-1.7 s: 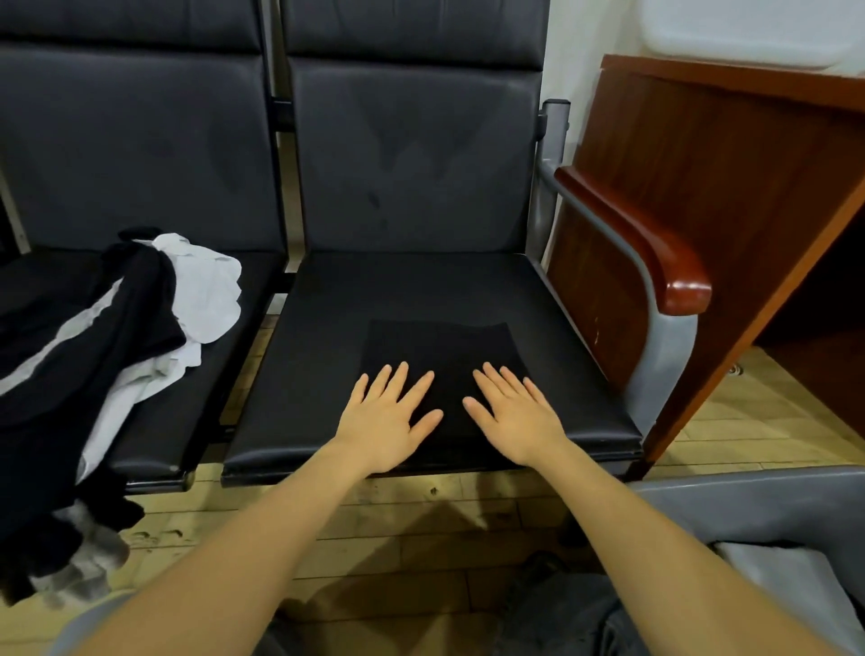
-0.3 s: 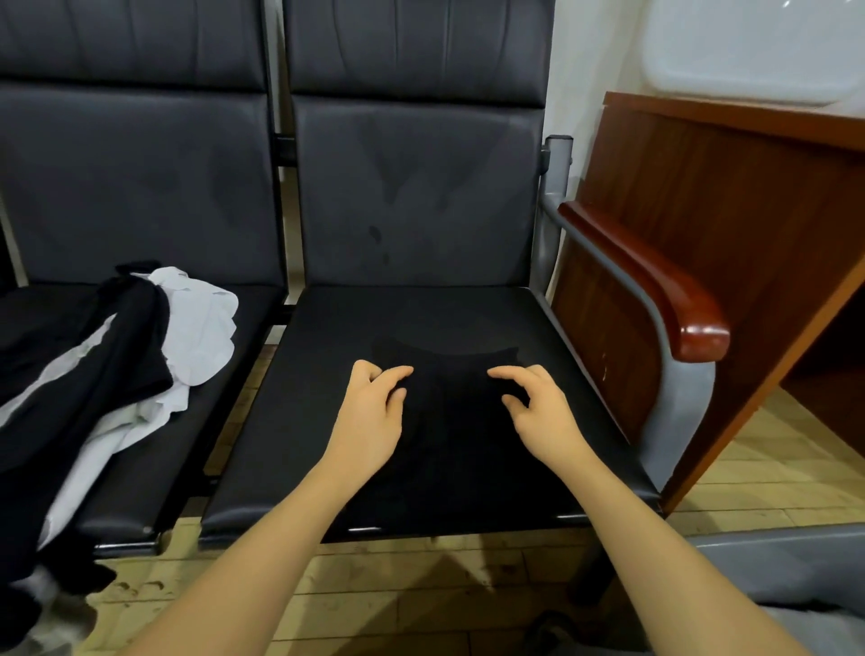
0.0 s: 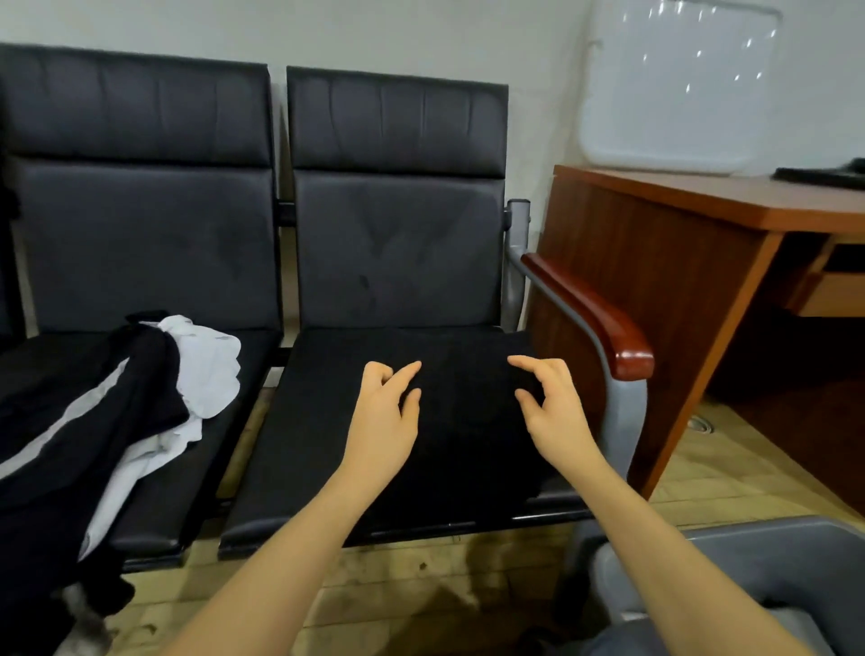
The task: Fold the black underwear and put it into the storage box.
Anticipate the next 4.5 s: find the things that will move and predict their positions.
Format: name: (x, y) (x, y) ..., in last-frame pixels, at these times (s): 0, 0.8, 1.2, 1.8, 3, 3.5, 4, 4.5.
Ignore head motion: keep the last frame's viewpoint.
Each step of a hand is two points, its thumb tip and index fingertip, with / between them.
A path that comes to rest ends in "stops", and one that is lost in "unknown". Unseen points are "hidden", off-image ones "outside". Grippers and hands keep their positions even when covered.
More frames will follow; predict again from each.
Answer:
folded black underwear: (469, 426) (791, 528) outside outside outside hidden hidden hidden
left hand: (415, 388)/(415, 353) (727, 456)/(733, 422) (764, 598)/(759, 574) outside (696, 450)/(693, 413) (285, 394)/(287, 363) (26, 480)/(22, 461) (42, 472)/(43, 457)
right hand: (519, 390)/(509, 359) (849, 501)/(850, 450) outside/(858, 587) outside/(802, 643) (774, 467)/(764, 439) (350, 358)/(353, 340) (105, 427)/(107, 426) (125, 437)/(105, 424)

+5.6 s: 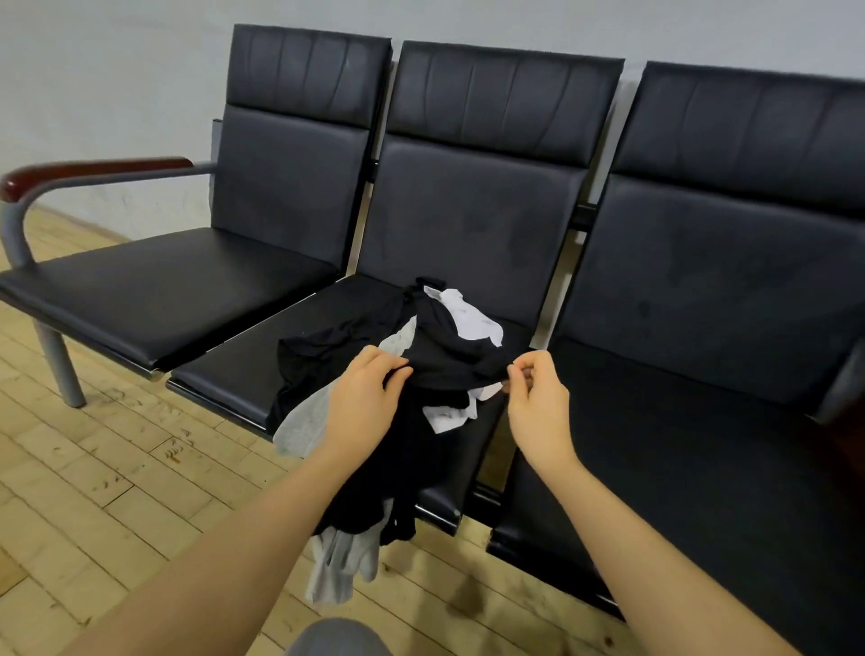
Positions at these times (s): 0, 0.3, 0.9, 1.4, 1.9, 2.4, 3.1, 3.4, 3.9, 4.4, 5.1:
black undershirt with white tag: (426, 392) (445, 379) (700, 453) outside (745, 529) (722, 585) (687, 532) (685, 522) (682, 510) (703, 511) (663, 534)
left hand: (406, 367)/(405, 362) (431, 307)/(436, 312) (781, 269)/(774, 266) outside (680, 338)/(670, 331) (697, 495)/(688, 461) (655, 498)/(628, 453) (659, 478)/(642, 453) (626, 497)/(631, 477) (633, 482)/(634, 480) (641, 477)/(634, 473)
right hand: (514, 367)/(512, 375) (562, 339)/(556, 344) outside outside (821, 374)/(818, 382) (754, 516)/(739, 507) (752, 515)/(740, 498) (735, 497)/(727, 481) (686, 571)/(687, 519) (792, 520)/(787, 514) (776, 513)/(766, 506)

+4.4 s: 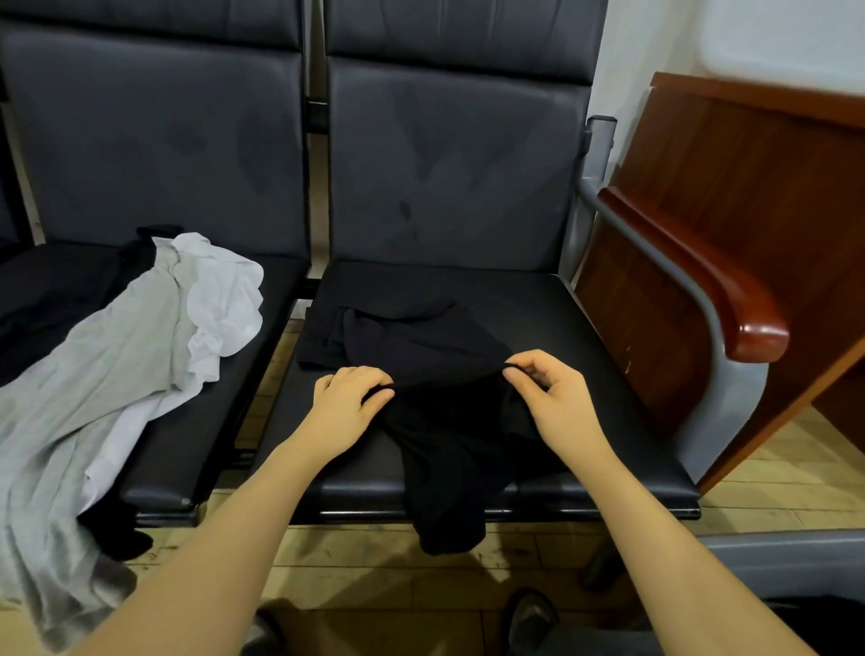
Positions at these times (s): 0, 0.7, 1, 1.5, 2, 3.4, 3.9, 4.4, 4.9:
black undershirt with white tag: (443, 392) (409, 428) (411, 433) (405, 410) (417, 412) (422, 419) (435, 439) (384, 425) (420, 407)
left hand: (389, 387)/(394, 385) (395, 381)/(391, 379) (424, 396)/(423, 384) (507, 467)/(491, 422) (492, 391)/(495, 392) (524, 381)/(527, 374) (456, 415)/(451, 409) (330, 465)/(336, 432) (378, 426)/(380, 397)
right hand: (505, 372)/(498, 369) (488, 372)/(481, 368) (468, 428)/(465, 401) (524, 396)/(518, 384) (507, 413)/(515, 370) (563, 369)/(555, 350) (513, 384)/(503, 381) (397, 421)/(386, 426) (428, 399)/(431, 370)

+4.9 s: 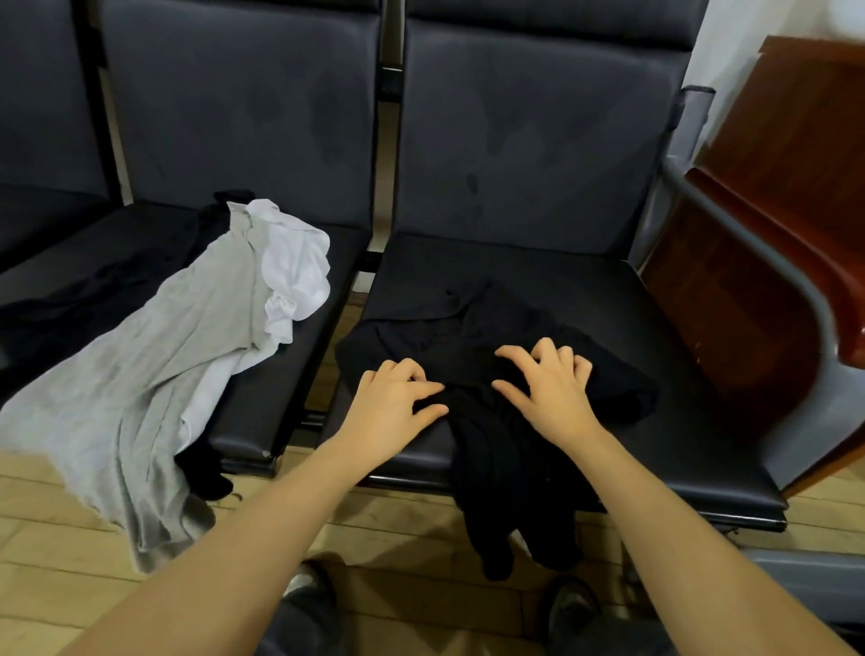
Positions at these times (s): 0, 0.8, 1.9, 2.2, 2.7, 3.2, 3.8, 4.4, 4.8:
black undershirt with white tag: (487, 385) (505, 366) (500, 385) (494, 388) (516, 409) (575, 382) (659, 368) (588, 376) (587, 386)
left hand: (446, 400)/(447, 372) (392, 400)/(401, 377) (418, 347)/(434, 335) (415, 343)/(425, 335) (428, 316)/(447, 299) (472, 24)/(477, 29) outside (406, 15)/(374, 26) (388, 40)/(373, 63)
right hand: (494, 378)/(498, 349) (449, 399)/(456, 381) (479, 368)/(478, 371) (491, 373)/(482, 380) (587, 364)/(579, 354) outside/(861, 99) outside outside outside

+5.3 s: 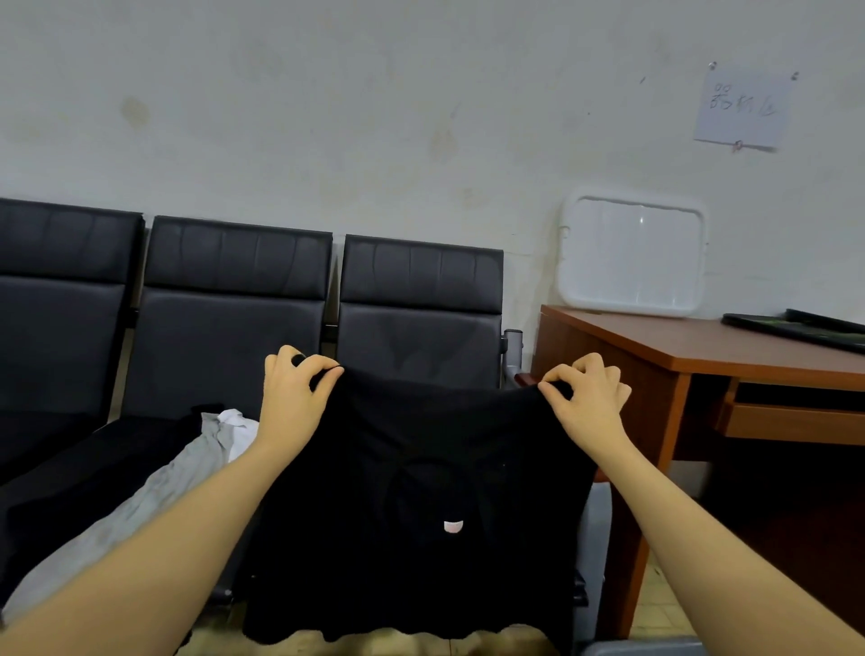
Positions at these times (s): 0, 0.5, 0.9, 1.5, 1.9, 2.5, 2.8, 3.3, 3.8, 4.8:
black undershirt with white tag: (432, 507) (433, 568) (418, 590) (413, 593) (417, 579) (421, 497) (418, 521) (415, 544) (418, 542) (413, 517)
left hand: (336, 370)/(336, 367) (339, 421)/(333, 419) (344, 487)/(340, 487) (345, 516)/(348, 516) (353, 486)/(352, 489) (358, 396)/(357, 396) (347, 438)/(346, 440) (331, 518)/(326, 522) (380, 538)/(368, 526) (393, 524)/(393, 526)
right hand: (543, 378)/(544, 378) (536, 435)/(539, 428) (495, 488)/(495, 485) (482, 515)/(482, 515) (477, 485)/(476, 486) (482, 403)/(479, 401) (488, 442)/(485, 439) (493, 525)/(490, 527) (463, 551)/(468, 527) (428, 536)/(424, 534)

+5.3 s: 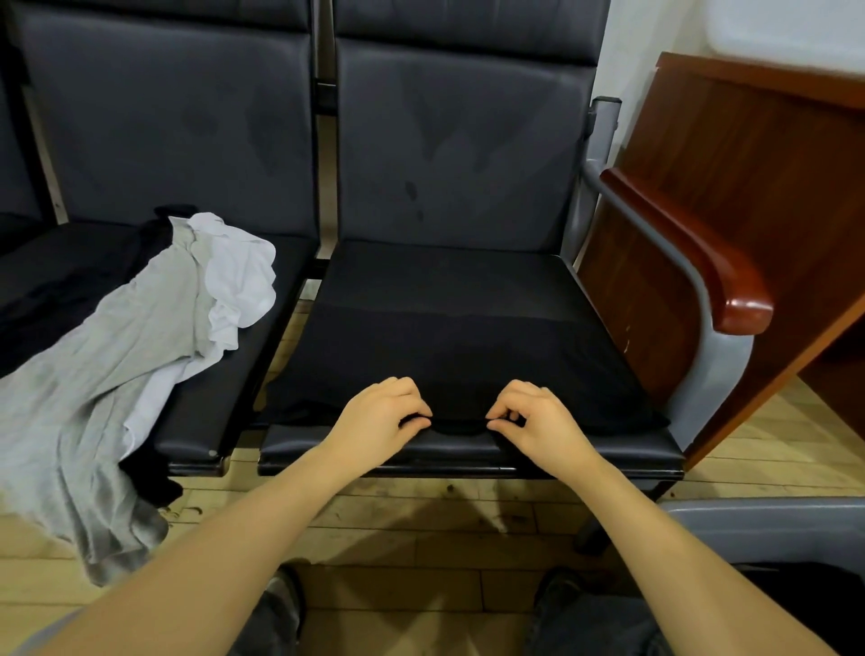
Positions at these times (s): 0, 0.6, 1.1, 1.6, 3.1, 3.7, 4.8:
black undershirt with white tag: (459, 376) (456, 374) (452, 378) (450, 387) (508, 395) (515, 400) (500, 394)
left hand: (428, 423)/(433, 415) (325, 341)/(315, 329) (317, 348)/(313, 322) (326, 296)/(331, 272) (514, 336)/(527, 317) (552, 330)/(553, 305) (479, 356)/(469, 344)
right hand: (487, 424)/(485, 421) (473, 347)/(467, 335) (462, 360)/(458, 332) (394, 369)/(399, 342) (537, 369)/(536, 345) (580, 342)/(572, 339) (562, 323)/(563, 326)

